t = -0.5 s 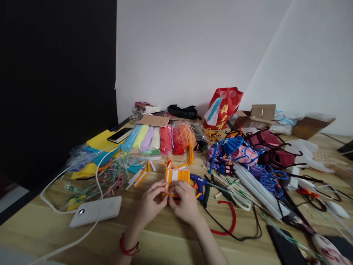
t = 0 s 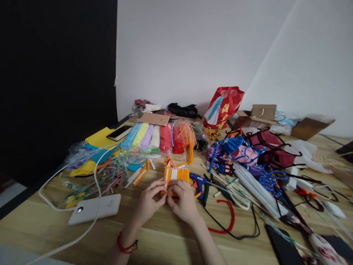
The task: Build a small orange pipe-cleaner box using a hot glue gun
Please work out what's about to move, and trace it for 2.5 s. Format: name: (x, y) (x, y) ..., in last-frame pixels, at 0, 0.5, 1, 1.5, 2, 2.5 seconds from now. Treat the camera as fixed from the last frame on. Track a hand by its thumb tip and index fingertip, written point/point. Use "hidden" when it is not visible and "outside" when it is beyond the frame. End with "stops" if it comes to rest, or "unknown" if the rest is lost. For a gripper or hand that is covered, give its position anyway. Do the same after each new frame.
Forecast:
orange pipe cleaner: (197, 195) (197, 197) (199, 199) (201, 201) (204, 204) (196, 202)
left hand: (162, 193)/(167, 192) (163, 193)/(168, 191) (163, 194)/(167, 193) (168, 194)/(171, 186) (166, 183)/(171, 187) (161, 186)/(162, 189)
right hand: (170, 195)/(167, 193) (170, 194)/(167, 193) (173, 195)/(168, 192) (181, 189)/(175, 187) (180, 190)/(173, 187) (161, 192)/(160, 188)

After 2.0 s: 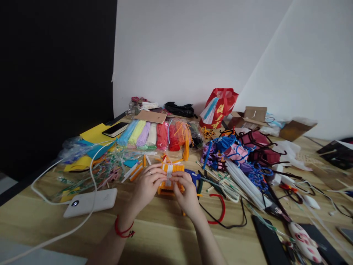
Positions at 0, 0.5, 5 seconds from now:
orange pipe cleaner: (197, 195) (190, 194) (192, 193)
left hand: (163, 176)/(167, 180) (158, 178)/(159, 182) unknown
right hand: (175, 183)/(169, 180) (157, 185)/(157, 181) (168, 193)/(168, 202)

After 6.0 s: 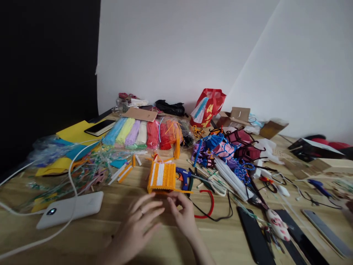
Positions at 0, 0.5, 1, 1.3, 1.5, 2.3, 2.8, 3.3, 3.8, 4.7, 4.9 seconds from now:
right hand: (170, 199)/(167, 198) (161, 187)/(159, 181) (163, 187)/(161, 179) (163, 186)/(161, 179) (163, 185)/(161, 179) (164, 186)/(161, 178) (166, 187)/(162, 179) (167, 186)/(162, 178) (167, 186)/(162, 179) (167, 185)/(165, 175) (167, 186)/(172, 171)

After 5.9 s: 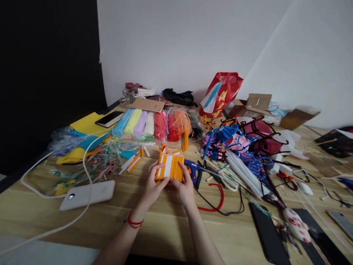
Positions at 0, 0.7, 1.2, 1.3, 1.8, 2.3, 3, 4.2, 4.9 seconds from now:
blue hot glue gun: (192, 166) (192, 166) (192, 166) (192, 166) (192, 166) (194, 168) (197, 163) (189, 190) (189, 190)
orange pipe cleaner: hidden hidden (175, 186) (174, 187) (165, 188) (160, 209) (164, 185) (166, 181) (164, 183)
left hand: (168, 177)/(164, 166) (167, 179)/(161, 165) (164, 177)/(169, 181) (165, 175)/(168, 179) (167, 176)/(169, 179) (174, 186)/(173, 191) (165, 187)/(168, 185) (163, 184)/(166, 183) (163, 186)/(165, 189)
right hand: (172, 179)/(179, 163) (173, 180)/(179, 164) (178, 189)/(176, 192) (176, 192)/(174, 193) (165, 201)/(161, 198) (191, 173)/(194, 174) (191, 169)/(196, 168) (182, 195)/(184, 199) (183, 195)/(184, 192)

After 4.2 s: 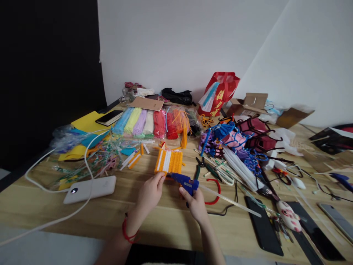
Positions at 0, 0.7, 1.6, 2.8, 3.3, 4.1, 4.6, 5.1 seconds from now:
blue hot glue gun: (186, 183) (187, 183) (189, 183) (195, 184) (195, 184) (199, 185) (199, 185) (209, 176)
orange pipe cleaner: (165, 175) (164, 178) (164, 178) (165, 178) (164, 179) (164, 178) (164, 180) (162, 204)
left hand: (163, 178)/(165, 178) (162, 180)/(164, 183) (163, 181)/(164, 185) (165, 181)/(165, 186) (165, 181)/(164, 187) (165, 182)/(164, 188) (166, 182)/(163, 189) (166, 183)/(168, 186)
right hand: (180, 188)/(182, 192) (181, 188)/(182, 185) (183, 188)/(184, 185) (189, 188)/(190, 185) (190, 188)/(190, 187) (193, 190)/(194, 186) (193, 189)/(193, 188) (203, 176)/(200, 182)

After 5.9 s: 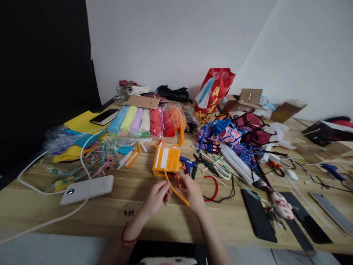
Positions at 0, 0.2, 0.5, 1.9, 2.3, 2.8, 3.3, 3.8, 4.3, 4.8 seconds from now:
orange pipe cleaner: (174, 191) (175, 194) (157, 193) (185, 174) (188, 169) stops
left hand: (171, 182)/(170, 194) (169, 182)/(166, 193) (161, 176)/(160, 186) (163, 168)/(167, 167) (167, 166)/(172, 165) (166, 167)/(172, 166) (166, 167)/(171, 166) (166, 167)/(171, 166) (167, 169)/(169, 167) (170, 168)/(170, 167)
right hand: (177, 186)/(176, 173) (173, 193)/(165, 181) (168, 191)/(159, 186) (179, 173)/(177, 174) (182, 169)/(180, 172) (183, 168)/(181, 173) (184, 168)/(182, 171) (184, 168)/(182, 172) (183, 168)/(181, 173) (183, 168)/(182, 174)

